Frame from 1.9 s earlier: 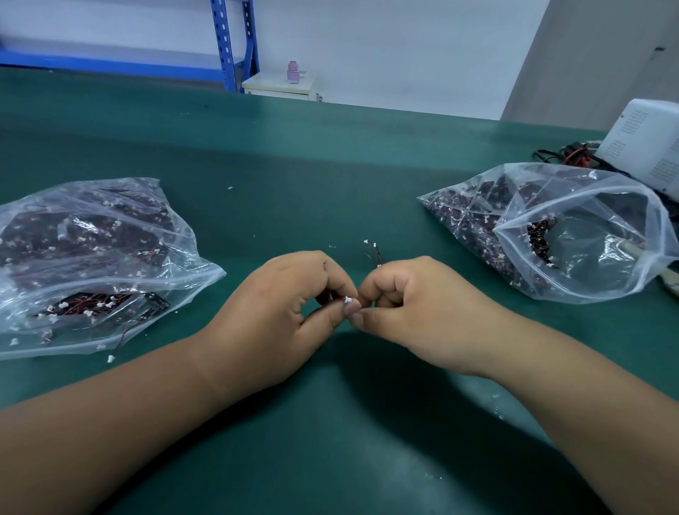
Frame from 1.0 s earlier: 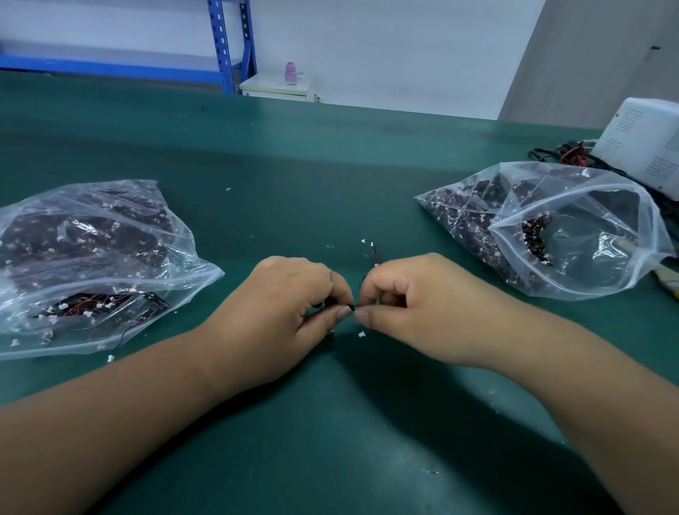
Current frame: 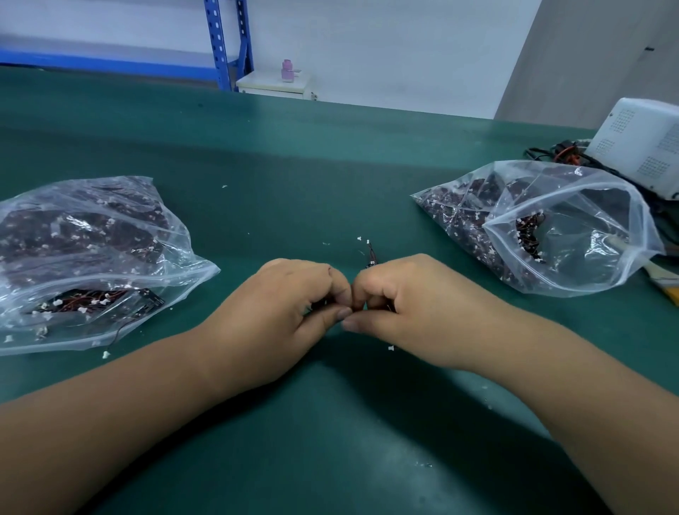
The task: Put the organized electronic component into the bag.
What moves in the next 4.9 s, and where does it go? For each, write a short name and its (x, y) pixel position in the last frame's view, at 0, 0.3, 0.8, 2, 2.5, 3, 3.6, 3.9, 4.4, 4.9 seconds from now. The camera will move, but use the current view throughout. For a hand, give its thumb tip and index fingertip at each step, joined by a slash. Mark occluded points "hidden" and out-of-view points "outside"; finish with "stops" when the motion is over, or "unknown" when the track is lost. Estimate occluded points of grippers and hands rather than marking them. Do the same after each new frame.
small bunch of black wired components: (384, 314) (384, 314) (384, 314) (384, 314) (373, 275) (380, 276) (383, 290) (401, 279) (420, 278) (403, 296)
left hand: (350, 306)/(347, 309) (321, 313)/(332, 287) (279, 338)/(284, 322) (333, 310)/(339, 280) (330, 305)/(340, 283) (331, 305)/(343, 284) (332, 306)/(343, 287) (338, 313)/(348, 288) (369, 359)/(397, 289) (367, 354)/(384, 278)
right hand: (339, 319)/(366, 318) (386, 290)/(401, 293) (399, 291)/(408, 300) (374, 348)/(365, 252) (351, 274)/(356, 272) (377, 270)/(397, 284) (365, 272)/(396, 283) (383, 268)/(411, 282) (394, 242)/(392, 250) (427, 232)/(368, 247)

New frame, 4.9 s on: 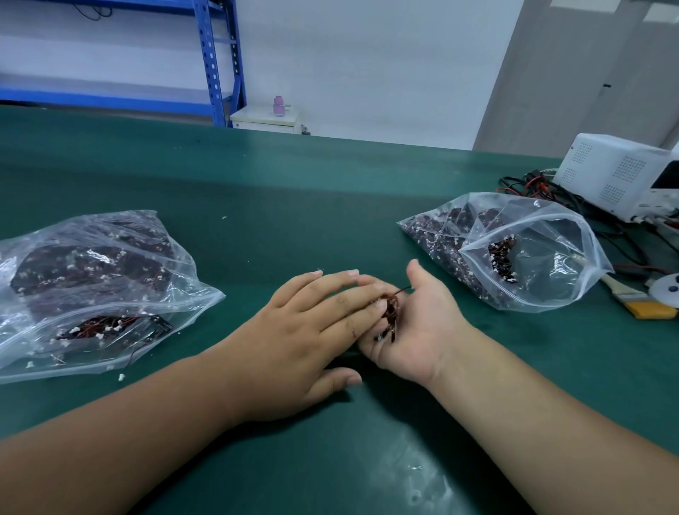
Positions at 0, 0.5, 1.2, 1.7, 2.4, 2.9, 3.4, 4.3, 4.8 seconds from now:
small bunch of black wired components: (390, 315) (419, 283) hidden hidden hidden hidden hidden hidden hidden
black component with wire and white plug: hidden hidden hidden hidden (331, 312) (339, 314) (366, 301) stops
left hand: (361, 369)/(374, 300) (356, 361)/(364, 289) (322, 318)/(282, 313) (301, 325)/(305, 327) (310, 316)/(336, 305) (327, 325)/(335, 316) (272, 306)/(250, 315) (201, 277)/(191, 304) (148, 305)/(159, 316)
right hand: (410, 258)/(359, 272) (407, 247)/(390, 252) (515, 259)/(534, 280) (471, 253)/(461, 256) (383, 262)/(397, 276) (335, 316)/(356, 339) (377, 299)/(365, 306) stops

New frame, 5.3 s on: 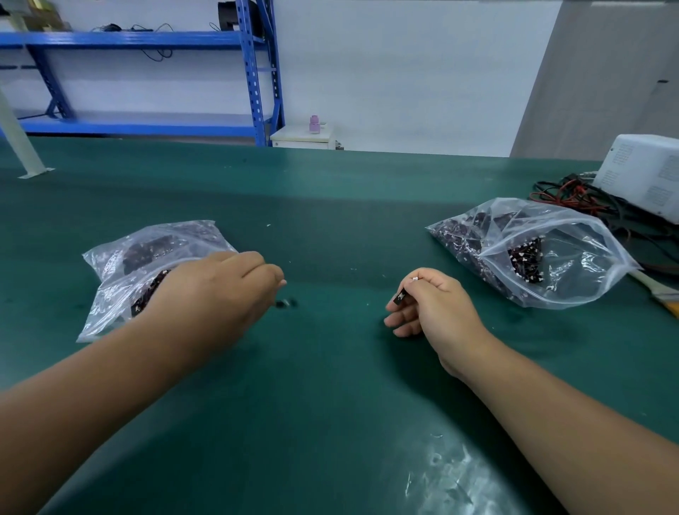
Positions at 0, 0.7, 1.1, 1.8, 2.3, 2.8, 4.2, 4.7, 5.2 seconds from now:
large handful of black wired components: hidden (343, 309) (333, 306) (317, 294) (306, 280) (307, 269) (291, 268) stops
black component with wire and white plug: hidden hidden hidden (316, 341) (316, 341) (318, 354) (318, 354) (322, 348) (326, 330)
black component with wire and white plug: hidden hidden hidden (370, 356) (360, 353) (366, 327) stops
left hand: (275, 276)/(265, 282) (355, 264)/(360, 277) (353, 273)/(359, 283) (329, 264)/(333, 271) (308, 250)/(326, 256) (326, 249)/(325, 234) (305, 245)/(304, 243) (300, 244)/(296, 245) (301, 245)/(296, 247)
right hand: (410, 291)/(401, 298) (368, 288)/(368, 290) (375, 297)/(379, 297) (400, 270)/(393, 274) (360, 365)/(363, 336) (395, 301)/(399, 305) (371, 324)/(386, 274) (323, 343)/(309, 317) (356, 290)/(344, 286)

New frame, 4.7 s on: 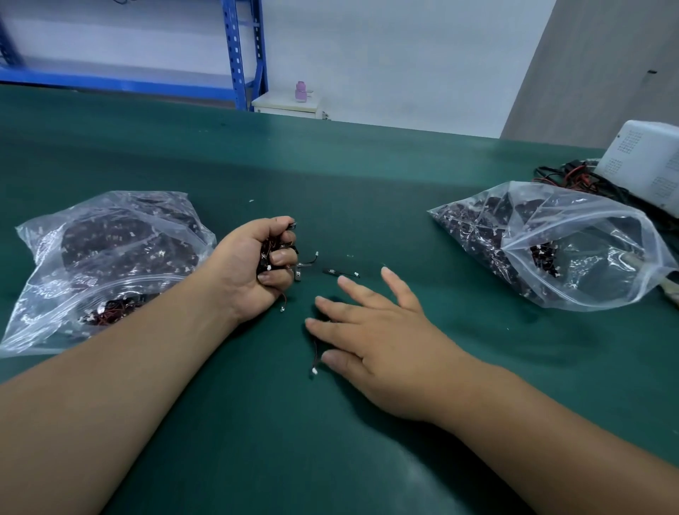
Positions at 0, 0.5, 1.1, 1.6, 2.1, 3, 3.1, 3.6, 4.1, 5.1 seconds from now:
large handful of black wired components: (273, 254) (274, 255) (299, 259) (320, 255) (309, 251) (322, 262) (316, 256) (313, 249) (328, 252) (327, 250)
black component with wire and white plug: (316, 350) (321, 328) stops
black component with wire and white plug: (335, 272) (339, 273) (358, 305) stops
black component with wire and white plug: hidden hidden hidden hidden hidden (353, 240) (350, 232) (353, 280) stops
left hand: (291, 225)/(286, 227) (292, 226)/(286, 229) (319, 239)/(329, 232) (344, 235)/(353, 235) (330, 226)/(335, 226) (346, 235)/(355, 240) (334, 230)/(345, 232) (320, 231)/(337, 227) (348, 217)/(350, 233) (354, 237)/(347, 243)
right hand: (320, 347)/(301, 314) (358, 283)/(341, 277) (405, 256)/(395, 262) (340, 236)/(349, 254) (377, 221)/(384, 234) (364, 232)/(367, 253) (380, 221)/(380, 243) (378, 236)/(399, 257) (346, 234)/(355, 243) (346, 233)/(359, 254)

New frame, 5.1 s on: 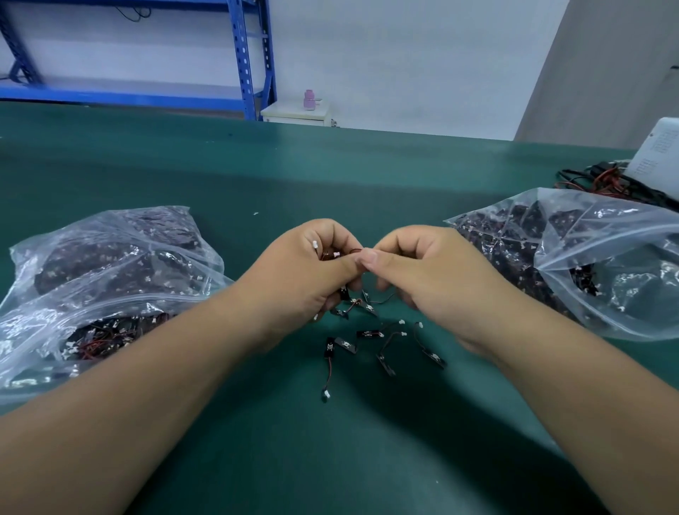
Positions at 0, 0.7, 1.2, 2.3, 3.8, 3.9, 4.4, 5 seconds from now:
large handful of black wired components: (335, 272) (338, 272) (268, 238) (260, 240) (260, 238) (260, 238) (255, 240) (250, 237)
left hand: (365, 257)/(358, 263) (373, 282)/(367, 278) (292, 204)/(282, 209) (278, 202)/(270, 207) (276, 205)/(268, 210) (276, 205)/(270, 211) (268, 203)/(262, 207) (264, 199)/(256, 204)
right hand: (356, 253)/(371, 276) (392, 243)/(397, 255) (391, 218)/(405, 257) (430, 241)/(391, 254) (471, 207)/(411, 226) (462, 210)/(407, 230) (410, 348)/(386, 258) (275, 298)/(282, 287)

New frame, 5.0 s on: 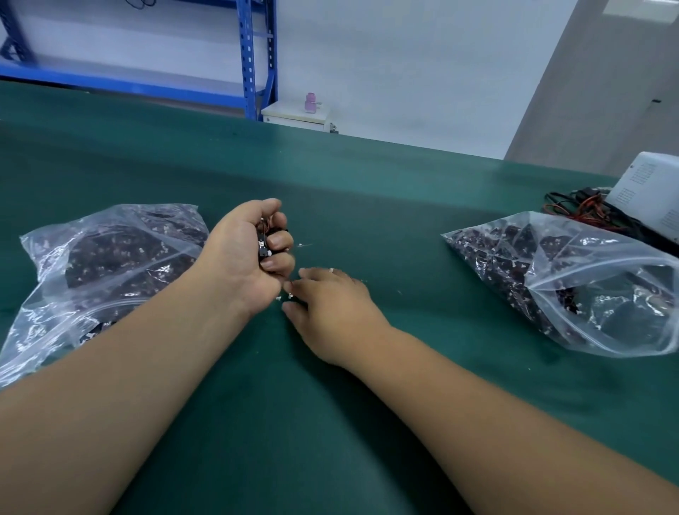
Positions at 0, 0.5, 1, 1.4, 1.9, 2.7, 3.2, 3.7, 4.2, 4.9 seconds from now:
large handful of black wired components: (265, 242) (330, 277) (342, 300) (344, 299) (339, 309) (353, 310) (351, 307) (348, 315) (361, 312) (363, 317)
black component with wire and white plug: hidden hidden hidden hidden hidden (391, 310) (386, 302) (417, 285) hidden hidden
left hand: (281, 207)/(274, 212) (347, 237)/(345, 238) (361, 273)/(363, 273) (361, 282)/(369, 283) (346, 284)/(369, 280) (374, 291)/(372, 290) (375, 288)/(373, 296) (346, 304)/(376, 285) (373, 292)/(386, 287) (388, 306)/(393, 298)
right hand: (284, 301)/(288, 290) (366, 310)/(390, 318) (414, 331)/(417, 325) (560, 302)/(558, 298) (532, 268)/(553, 252) (393, 328)/(412, 334) (382, 308)/(390, 305) (429, 280)/(414, 294) (386, 311)/(397, 306) (377, 323)/(379, 305)

